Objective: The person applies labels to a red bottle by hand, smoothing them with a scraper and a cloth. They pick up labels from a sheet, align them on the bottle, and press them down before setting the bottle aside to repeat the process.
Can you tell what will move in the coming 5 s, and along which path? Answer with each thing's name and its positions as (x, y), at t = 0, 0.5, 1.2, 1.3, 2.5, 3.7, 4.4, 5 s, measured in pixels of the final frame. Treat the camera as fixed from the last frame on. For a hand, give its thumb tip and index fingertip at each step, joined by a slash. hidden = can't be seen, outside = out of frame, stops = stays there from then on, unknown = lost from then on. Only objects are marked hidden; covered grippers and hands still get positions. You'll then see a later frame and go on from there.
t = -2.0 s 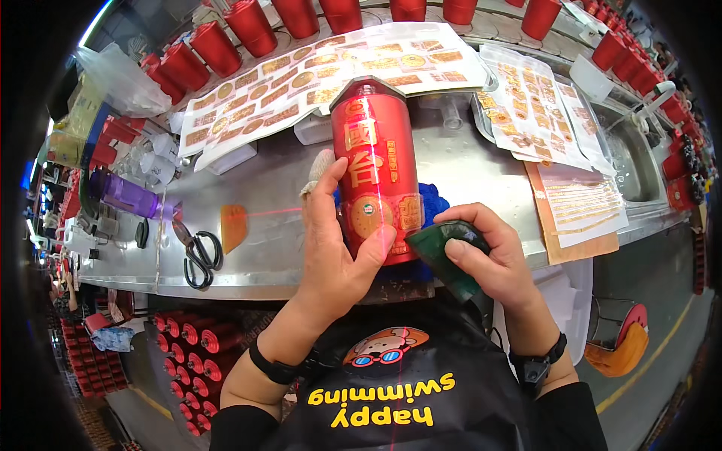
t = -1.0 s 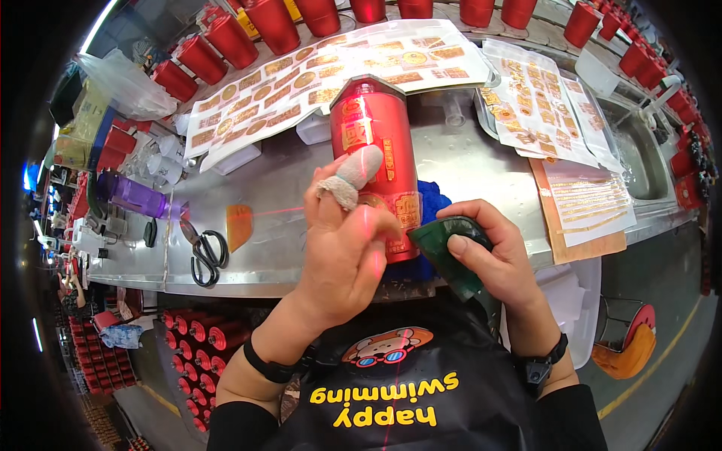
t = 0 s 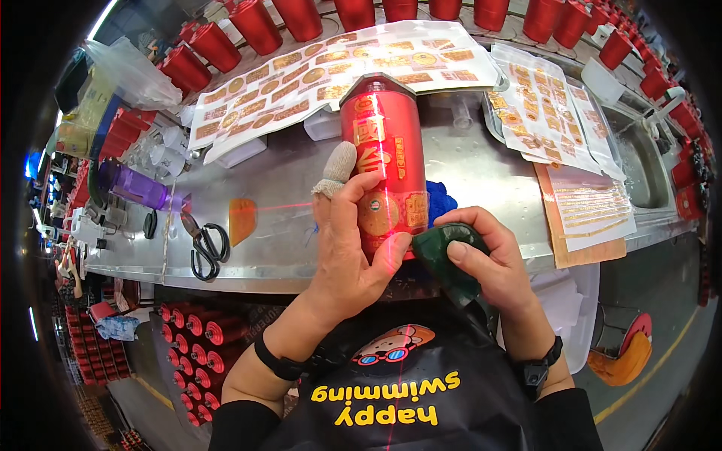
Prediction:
red bottle with gold labels: (384, 169) (385, 169) (405, 169) (412, 171) (400, 206) (416, 201) (401, 203) (417, 210)
dark green scraper: (449, 258) (451, 261) (460, 238) (463, 238) (459, 259) (464, 259) (452, 261) (475, 267)
left hand: (395, 235)/(371, 176) (402, 237)/(380, 171) (410, 261)/(376, 174) (414, 260)/(386, 174) (403, 290)/(395, 217) (382, 238)/(368, 212) (407, 235)/(358, 177) (403, 292)/(388, 209)
right hand: (451, 246)/(438, 223) (449, 250)/(437, 226) (458, 263)/(431, 237) (462, 263)/(439, 237) (452, 270)/(456, 240) (462, 249)/(465, 234) (450, 251)/(451, 235) (472, 258)/(475, 239)

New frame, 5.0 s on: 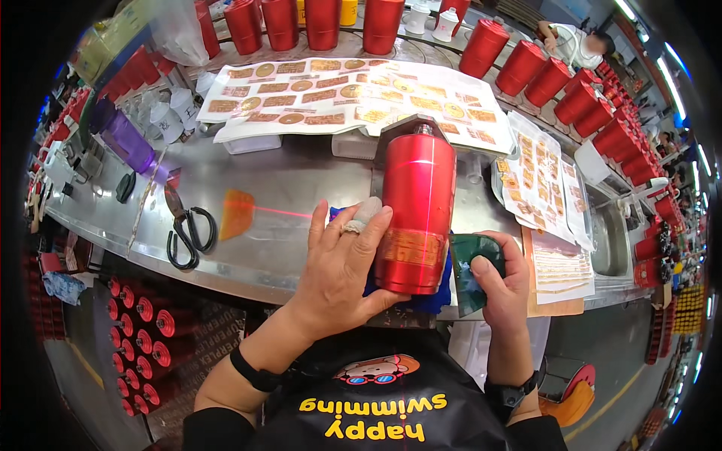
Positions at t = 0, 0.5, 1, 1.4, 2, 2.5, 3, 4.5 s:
red bottle with gold labels: (416, 210) (428, 218) (404, 209) (388, 204) stops
dark green scraper: (475, 267) (485, 277) (477, 254) (448, 235) (422, 244) (421, 245) (420, 247) hidden
left hand: (402, 292)/(388, 209) (394, 257)/(381, 231) (383, 245)/(368, 238) (389, 245)/(378, 240) (361, 244)/(350, 243) (357, 240)/(348, 242) (360, 242)/(348, 242) (417, 303)/(416, 250)
right hand: (472, 258)/(475, 239) (484, 268)/(487, 246) (480, 250)/(482, 217) (442, 246)/(434, 206) (388, 250)/(432, 188) (388, 249)/(430, 189) (387, 247)/(431, 188) (415, 233)/(434, 188)

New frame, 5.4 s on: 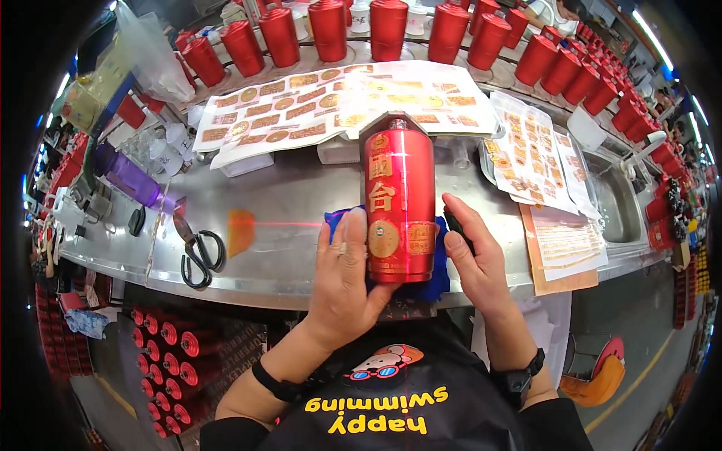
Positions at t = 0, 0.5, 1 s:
dark green scraper: (456, 229) (466, 237) (452, 248)
left hand: (391, 277)/(350, 216) (399, 283)/(353, 214) (390, 235)/(402, 204)
right hand: (446, 234)/(447, 200) (471, 225)/(467, 196) (454, 235)/(443, 215)

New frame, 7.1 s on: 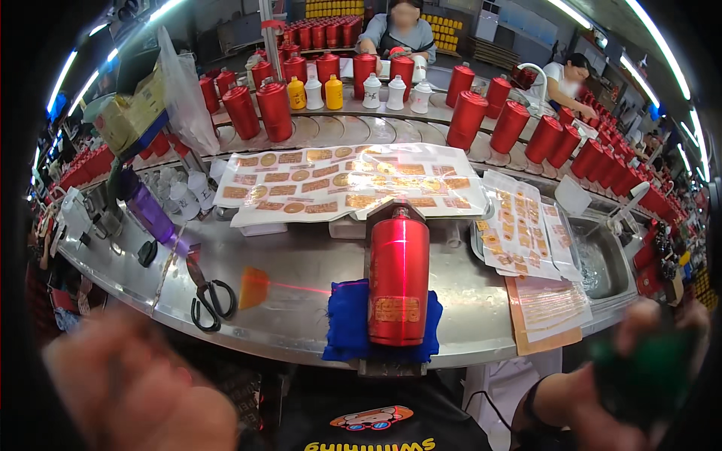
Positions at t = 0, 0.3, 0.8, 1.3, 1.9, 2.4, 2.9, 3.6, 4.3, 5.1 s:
dark green scraper: (645, 372) (556, 351) (430, 308) (443, 306) (440, 319) hidden hidden hidden hidden hidden

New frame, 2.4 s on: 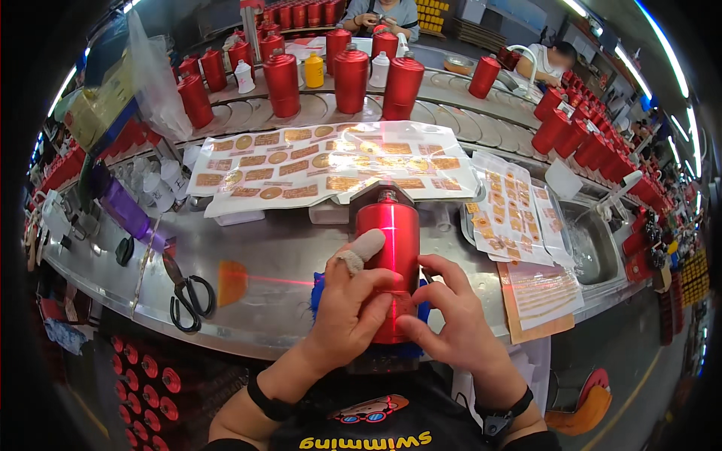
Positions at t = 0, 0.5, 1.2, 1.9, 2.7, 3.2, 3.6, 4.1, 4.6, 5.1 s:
dark green scraper: hidden hidden hidden hidden hidden hidden (462, 297) (436, 295) (445, 292) (425, 295)
left hand: (384, 302)/(393, 281) (390, 306)/(353, 256) (369, 295)/(355, 256) (371, 291)/(356, 256) (372, 290)/(354, 255) (367, 289)/(354, 254) (398, 335)/(374, 272) (385, 337)/(392, 297) (392, 331)/(421, 306) (364, 336)/(347, 295)
right hand: (407, 319)/(416, 304) (409, 308)/(416, 307) (416, 302)/(421, 301) (414, 301)/(420, 302) (414, 302)/(420, 302) (412, 303)/(418, 302) (451, 295)/(453, 271) (429, 290)/(436, 273) (437, 285)/(446, 275) (416, 308)/(417, 286)

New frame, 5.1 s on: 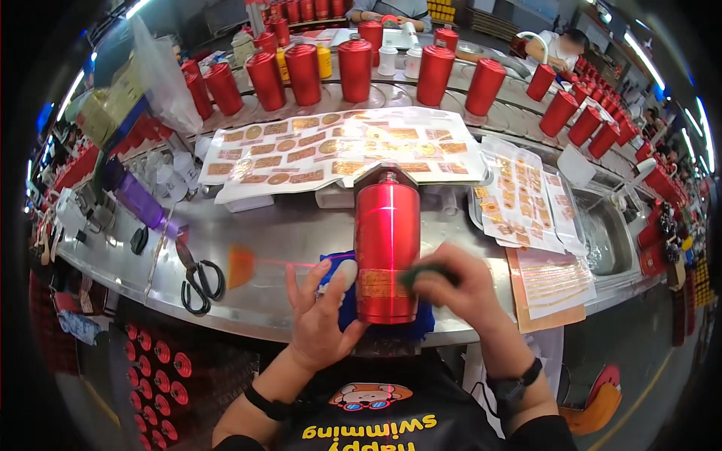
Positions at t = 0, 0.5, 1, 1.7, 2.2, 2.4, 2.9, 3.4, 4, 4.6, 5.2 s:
dark green scraper: (424, 276) (430, 286) (429, 287) (411, 285) (416, 317) (446, 271) (423, 279) (455, 281) (414, 282) (416, 305) (400, 317)
left hand: (365, 318)/(346, 275) (368, 325)/(382, 307) (399, 328)/(384, 267) (382, 319)/(367, 273) (383, 324)/(364, 272) (380, 296)/(350, 241) (379, 288)/(347, 234) (383, 325)/(396, 285) (384, 322)/(346, 261) (384, 321)/(355, 260) (362, 323)/(346, 282)
right hand: (416, 289)/(416, 267) (423, 281)/(428, 275) (423, 279)/(429, 275) (405, 278)/(413, 270) (422, 322)/(415, 303) (445, 279)/(441, 246) (398, 295)/(418, 241) (446, 280)/(453, 271) (411, 276)/(420, 260) (402, 318)/(398, 297) (393, 317)/(391, 300)

